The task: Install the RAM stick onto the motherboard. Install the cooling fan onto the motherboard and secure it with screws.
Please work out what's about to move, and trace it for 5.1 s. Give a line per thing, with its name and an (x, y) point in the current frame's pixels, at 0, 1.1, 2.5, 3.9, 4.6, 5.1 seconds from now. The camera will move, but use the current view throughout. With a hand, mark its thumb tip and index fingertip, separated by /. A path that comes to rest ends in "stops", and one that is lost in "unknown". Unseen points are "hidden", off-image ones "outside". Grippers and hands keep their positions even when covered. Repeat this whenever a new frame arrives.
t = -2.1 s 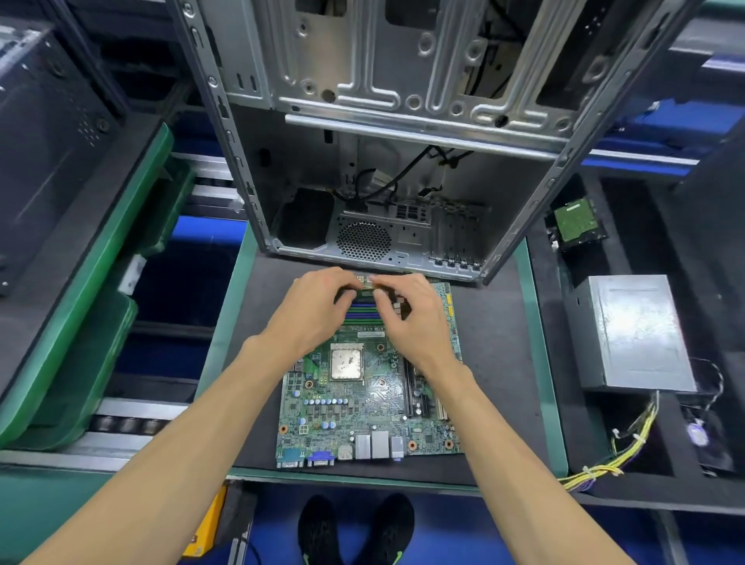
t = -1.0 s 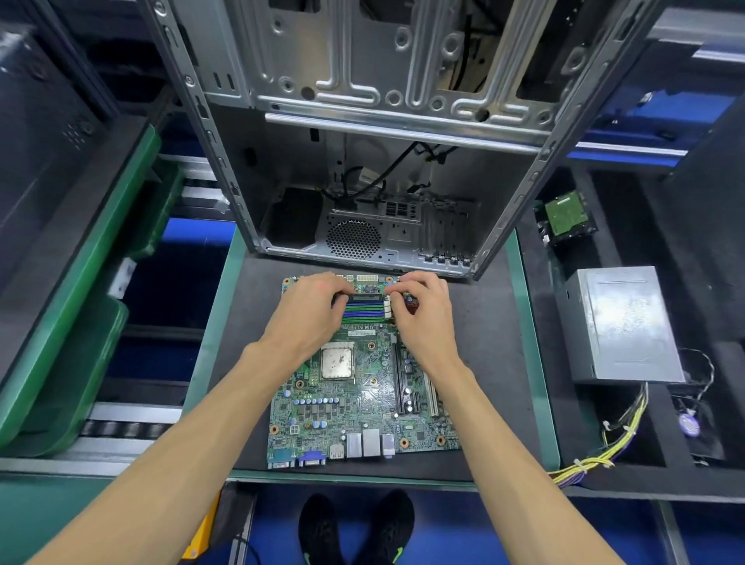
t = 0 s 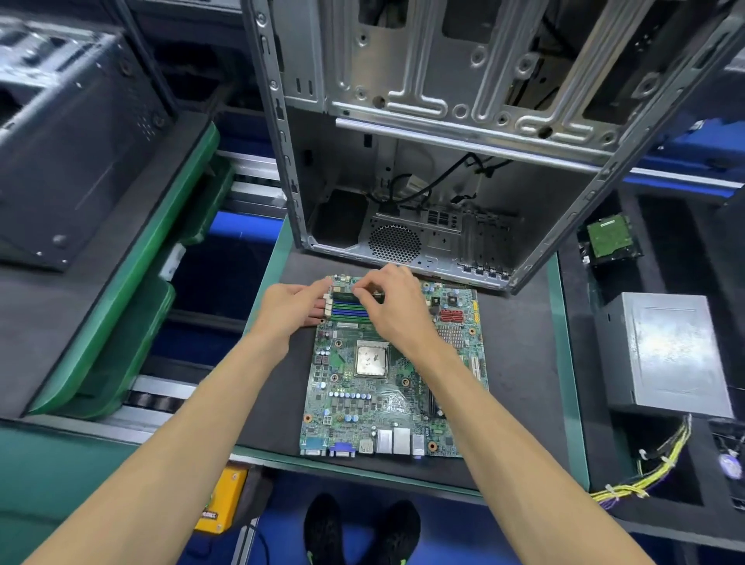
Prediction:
RAM stick: (365, 297) (383, 294) (378, 300) stops
left hand: (330, 279)/(325, 296) (411, 288)/(409, 299) (331, 313)/(304, 309) (551, 338)/(557, 329) (662, 271)/(641, 264) (704, 335)/(611, 282)
right hand: (354, 284)/(353, 287) (447, 290)/(443, 314) (472, 330)/(485, 343) (714, 411)/(713, 411) outside outside

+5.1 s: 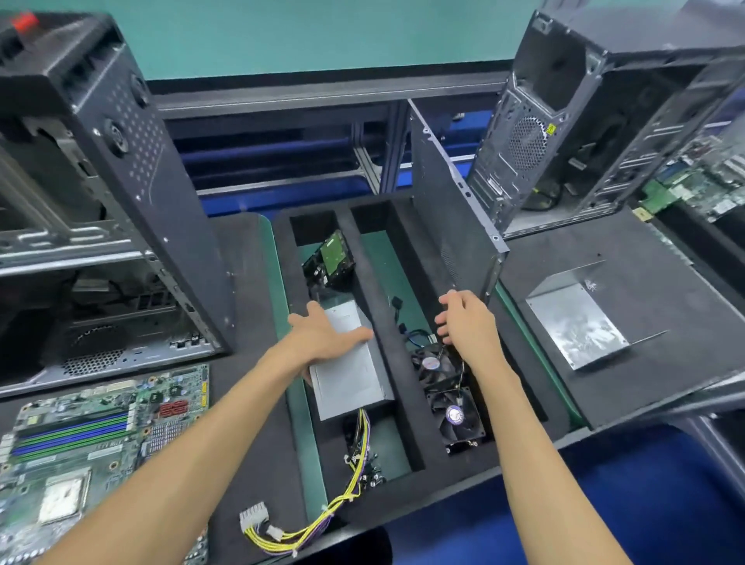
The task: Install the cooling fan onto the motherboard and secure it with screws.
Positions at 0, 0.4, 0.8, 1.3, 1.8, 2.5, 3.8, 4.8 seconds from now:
gray power supply with cables: (347, 363) (346, 363) (335, 274) (390, 247) (402, 266) (407, 278) stops
CPU cooling fan with heatsink: (455, 417) (455, 417) (455, 417) (455, 417) (455, 417) (455, 417) (461, 406) (467, 388)
left hand: (370, 331)/(310, 307) (370, 328)/(309, 306) (354, 236)/(302, 233) (415, 219)/(361, 214) (389, 232)/(373, 224) (415, 314)/(438, 322) (442, 374)/(443, 374) (444, 348)/(449, 348)
right hand: (452, 295)/(439, 301) (373, 307)/(371, 308) (324, 316)/(355, 233) (364, 303)/(423, 217) (387, 299)/(428, 253) (460, 311)/(448, 306) (492, 415)/(502, 426) (492, 375)/(521, 390)

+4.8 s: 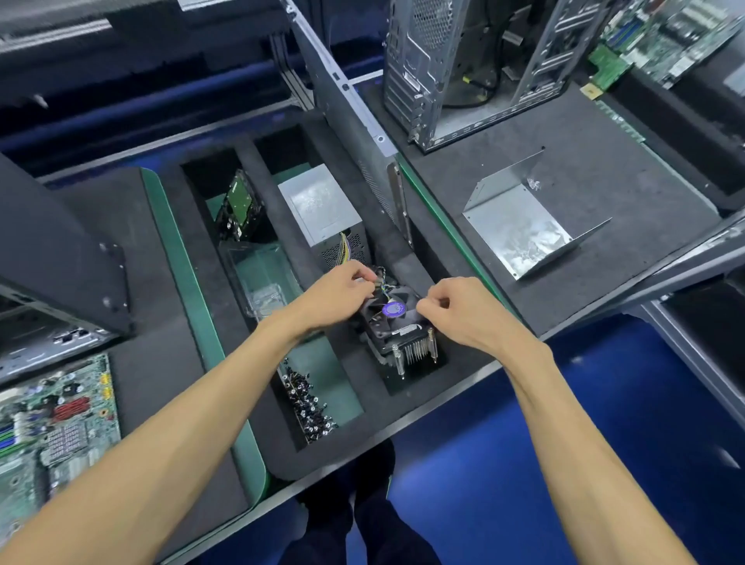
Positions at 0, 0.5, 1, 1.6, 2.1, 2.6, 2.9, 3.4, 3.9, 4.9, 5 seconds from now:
CPU cooling fan with heatsink: (396, 323) (398, 333) (402, 320) (419, 300) (314, 321) (161, 397) (29, 484) outside outside outside outside
left hand: (369, 284)/(376, 283) (396, 297)/(388, 310) (363, 245)/(364, 265) (369, 246)/(373, 273) (271, 275)/(271, 305) (27, 372)/(31, 414) outside outside outside outside outside
right hand: (420, 304)/(451, 314) (428, 316)/(454, 327) (436, 302)/(462, 309) (426, 278)/(446, 292) (319, 285)/(342, 294) (117, 369)/(130, 394) outside/(23, 463) outside outside (22, 440)/(8, 439) (23, 441)/(7, 440)

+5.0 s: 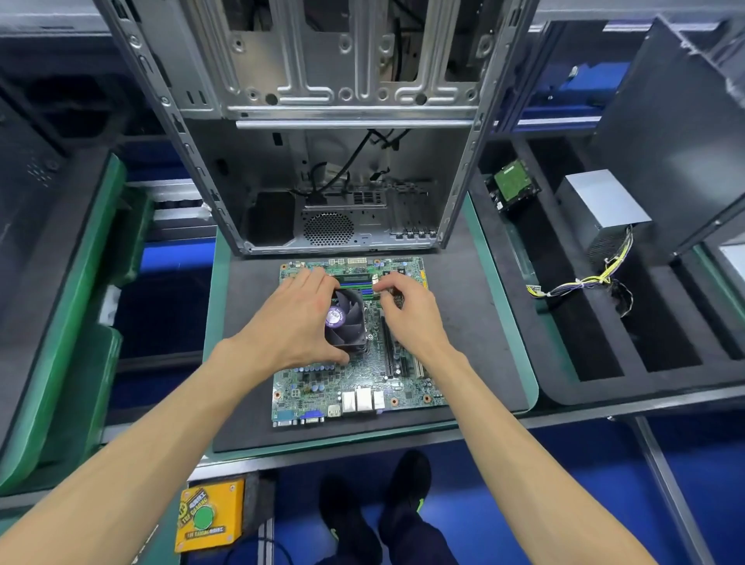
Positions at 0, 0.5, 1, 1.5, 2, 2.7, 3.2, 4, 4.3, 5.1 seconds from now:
orange and black screwdriver: hidden hidden hidden hidden hidden hidden outside outside outside (122, 551)
left hand: (352, 363)/(336, 295) (345, 363)/(332, 288) (347, 361)/(335, 287) (349, 359)/(335, 291) (349, 359)/(333, 285) (213, 292)/(227, 283) outside outside outside (75, 530)/(107, 522)
right hand: (388, 293)/(376, 288) (387, 292)/(374, 289) (388, 293)/(375, 291) (385, 293)/(373, 291) (377, 291)/(366, 287) (290, 277)/(274, 255) (20, 532)/outside outside outside (159, 486)/(167, 470)

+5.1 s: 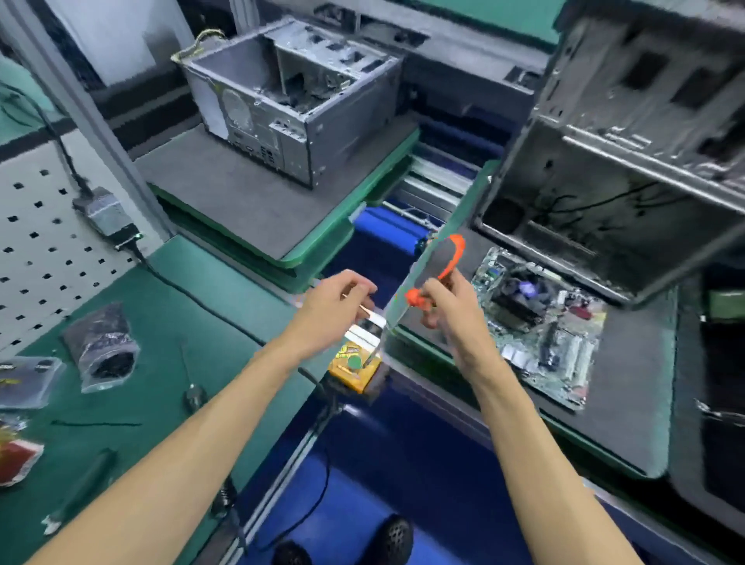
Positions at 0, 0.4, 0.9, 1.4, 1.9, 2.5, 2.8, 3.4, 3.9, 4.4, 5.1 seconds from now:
green motherboard: (538, 326) (538, 326) (538, 326) (518, 331) (519, 329) (517, 324) stops
orange and black screwdriver: (417, 296) (593, 277) (648, 299) (636, 314) (604, 339) (604, 357) (599, 359) (603, 358) (602, 358) (608, 348) (624, 257)
left hand: (362, 287)/(375, 295) (532, 295)/(542, 296) (519, 327)/(540, 279) (527, 326)/(537, 291) (528, 322)/(538, 290) (525, 325)/(540, 281) (526, 325)/(542, 280) (524, 326)/(544, 280) (521, 328)/(542, 280) (517, 327)/(542, 279) (535, 321)/(541, 283)
right hand: (422, 290)/(427, 287) (599, 256)/(595, 264) (660, 263)/(645, 283) (646, 280)/(634, 302) (606, 309)/(598, 324) (618, 332)/(599, 336) (612, 336)/(597, 337) (616, 334)/(600, 337) (613, 334)/(597, 337) (623, 323)/(607, 331) (619, 241)/(628, 250)

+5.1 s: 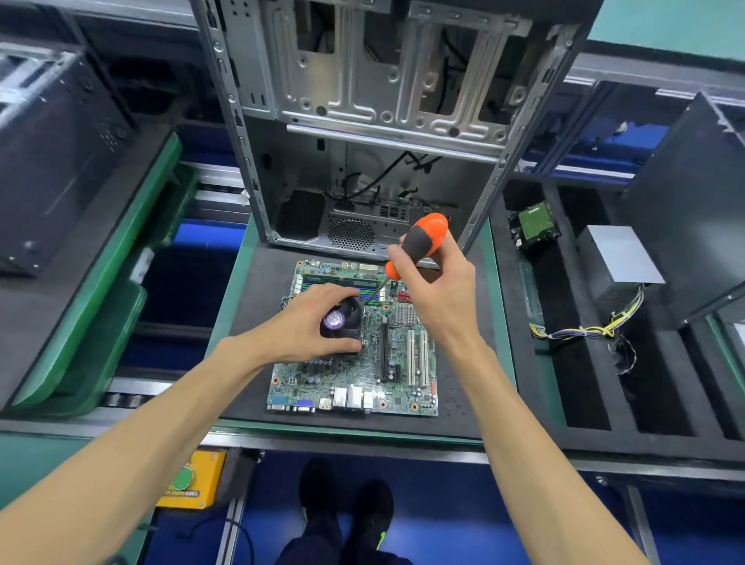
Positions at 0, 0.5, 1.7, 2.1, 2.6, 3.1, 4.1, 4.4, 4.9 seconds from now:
CPU cooling fan with heatsink: (338, 320) (339, 320) (347, 319) stops
orange and black screwdriver: (395, 269) (393, 269) (388, 269) (388, 275) (397, 281) (372, 274) (372, 273) (386, 265) (392, 262)
left hand: (361, 344)/(359, 290) (362, 344)/(360, 291) (365, 344)/(360, 298) (372, 343)/(351, 304) stops
right hand: (391, 244)/(404, 249) (390, 241)/(405, 247) (387, 252)/(388, 255) (403, 255)/(413, 251) (398, 282)/(406, 285) (384, 263)/(399, 255) (383, 254)/(392, 246) (388, 259)/(397, 259) (393, 266)/(415, 258)

